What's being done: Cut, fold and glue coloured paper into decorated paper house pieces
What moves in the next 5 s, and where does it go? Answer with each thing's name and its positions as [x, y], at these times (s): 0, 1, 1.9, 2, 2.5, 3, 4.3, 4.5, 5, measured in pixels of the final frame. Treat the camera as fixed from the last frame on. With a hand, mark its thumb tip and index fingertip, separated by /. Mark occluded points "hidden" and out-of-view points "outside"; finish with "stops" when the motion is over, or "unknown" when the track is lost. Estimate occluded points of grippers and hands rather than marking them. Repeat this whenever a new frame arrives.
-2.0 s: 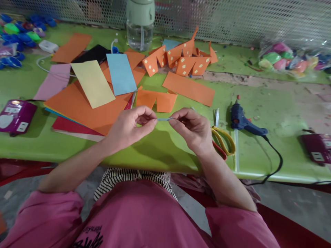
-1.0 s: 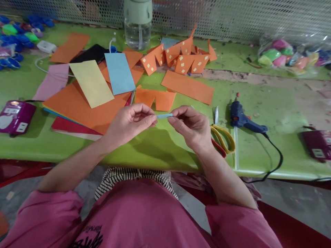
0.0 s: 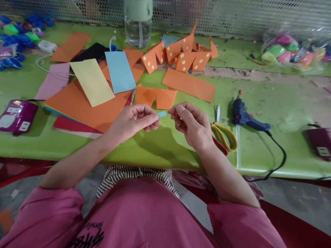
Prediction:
left hand: [163, 115]/[156, 120] [167, 112]/[160, 122] [159, 114]/[156, 117] [158, 114]/[154, 117] [163, 122]/[158, 120] [160, 122]/[159, 120] [163, 118]/[158, 118] [164, 117]/[158, 119] [160, 118]/[158, 120]
right hand: [177, 105]/[169, 113] [170, 112]/[171, 115] [160, 125]/[157, 119] [165, 121]/[158, 119] [163, 124]/[161, 123] [162, 118]/[166, 121] [158, 123]/[163, 120] stops

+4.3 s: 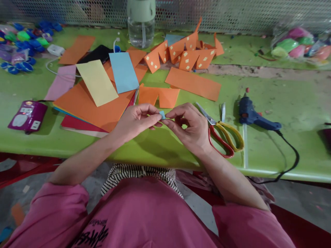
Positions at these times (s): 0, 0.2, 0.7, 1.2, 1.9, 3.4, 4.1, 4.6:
small light blue paper strip: [162, 115] [162, 115] [162, 116] [163, 115] [163, 116] [165, 118] [165, 123] [162, 126]
left hand: [166, 116]/[161, 117] [167, 116]/[161, 118] [163, 117]/[161, 119] [164, 115]/[160, 119] [164, 116]/[161, 115] [172, 119]/[162, 122] [164, 122]/[161, 126] [162, 123]/[158, 126]
right hand: [161, 121]/[166, 118] [160, 122]/[166, 120] [160, 123]/[166, 119] [161, 120]/[166, 120] [164, 118]/[168, 121] [163, 117]/[169, 121] [169, 118]/[165, 113] [163, 126]/[160, 127]

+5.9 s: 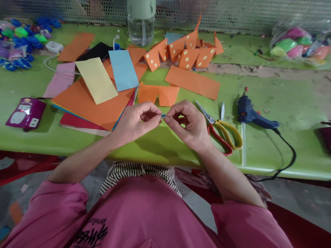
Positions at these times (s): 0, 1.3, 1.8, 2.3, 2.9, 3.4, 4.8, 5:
small light blue paper strip: [163, 116] [164, 115] [165, 115] [164, 116] [165, 115] [165, 115] [119, 66] [123, 70]
scissors with red and yellow handles: [214, 123] [214, 123] [214, 123] [214, 123] [214, 123] [214, 123] [212, 127] [204, 127]
left hand: [161, 118]/[160, 118] [160, 117]/[160, 118] [163, 118]/[161, 119] [163, 117]/[162, 119] [163, 115]/[161, 118] [164, 117]/[162, 116] [118, 66]/[117, 71] [120, 69]/[120, 74]
right hand: [164, 118]/[168, 118] [164, 116]/[168, 118] [164, 116]/[169, 119] [165, 116]/[169, 118] [163, 117]/[167, 117] [165, 116]/[168, 119] [224, 142]/[221, 130] [207, 142]/[211, 128]

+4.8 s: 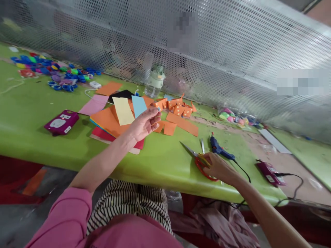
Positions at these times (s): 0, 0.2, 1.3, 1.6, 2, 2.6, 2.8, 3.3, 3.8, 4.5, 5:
small light blue paper strip: [159, 110] [161, 111] [166, 123] [166, 123] [166, 124] [168, 126] [169, 127] [172, 131] [178, 138] [168, 124] [168, 124]
scissors with red and yellow handles: [197, 156] [194, 152] [177, 152] [176, 152] [177, 152] [178, 152] [178, 152] [188, 152] [205, 137] [181, 154] [180, 154]
left hand: [160, 110]/[156, 111] [160, 111]/[157, 112] [164, 123]/[163, 124] [164, 123]/[164, 124] [165, 123]/[165, 124] [168, 125]/[165, 126] [170, 127]/[165, 128] [175, 130]/[169, 130] [178, 137]/[174, 137] [169, 124]/[164, 126] [169, 124]/[164, 126]
right hand: [206, 167]/[203, 158] [197, 163]/[198, 154] [186, 162]/[166, 163] [187, 164]/[166, 164] [200, 168]/[168, 164] [198, 167]/[169, 164] [198, 169]/[169, 164] [189, 167]/[182, 160] [184, 143]/[192, 140] [187, 166]/[175, 164] [186, 167]/[175, 165]

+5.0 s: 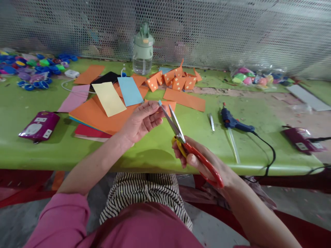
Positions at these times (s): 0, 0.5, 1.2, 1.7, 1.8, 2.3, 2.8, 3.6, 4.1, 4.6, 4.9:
small light blue paper strip: [160, 103] [161, 105] [165, 108] [167, 112] [172, 118] [174, 128] [176, 124] [173, 122] [172, 121] [169, 118] [163, 109]
scissors with red and yellow handles: [180, 139] [180, 139] [182, 139] [206, 126] [208, 117] [181, 122] [198, 114] [170, 123] [197, 111] [191, 111] [187, 137]
left hand: [161, 103]/[155, 108] [162, 105]/[157, 109] [168, 108]/[160, 112] [170, 109]/[164, 114] [174, 115]/[167, 118] [173, 130]/[172, 130] [176, 126]/[170, 124] [165, 129]/[166, 127] [174, 122]/[171, 120] [168, 118]/[163, 119] [161, 111]/[158, 112]
right hand: [187, 158]/[176, 152] [186, 158]/[177, 152] [187, 157]/[179, 153] [187, 142]/[195, 134] [184, 131]/[198, 124] [174, 132]/[183, 126] [175, 126]/[187, 120] [171, 134]/[177, 125] [173, 119]/[184, 116] [169, 119]/[183, 117] [195, 153]/[180, 150]

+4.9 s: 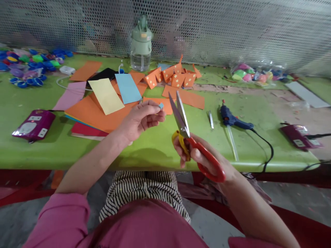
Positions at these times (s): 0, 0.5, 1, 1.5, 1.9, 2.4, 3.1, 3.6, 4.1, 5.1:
small light blue paper strip: [161, 106] [161, 106] [162, 108] [161, 107] [161, 108] [162, 108] [162, 108] [164, 110] [168, 116] [172, 125]
scissors with red and yellow handles: [186, 135] [185, 142] [185, 142] [186, 143] [186, 143] [186, 143] [186, 143] [187, 145] [194, 147] [191, 106]
left hand: [160, 108]/[156, 109] [160, 109]/[155, 110] [161, 110]/[155, 111] [160, 110]/[155, 110] [161, 110]/[155, 109] [161, 110]/[155, 110] [162, 110]/[155, 110] [164, 111]/[157, 112] [168, 116]/[161, 116] [169, 125]/[166, 123]
right hand: [194, 151]/[179, 148] [198, 159]/[178, 155] [197, 159]/[178, 158] [200, 160]/[178, 158] [199, 159]/[178, 158] [199, 158]/[178, 156] [200, 159]/[178, 158] [203, 162]/[180, 161] [210, 166]/[187, 161] [175, 127]/[184, 118]

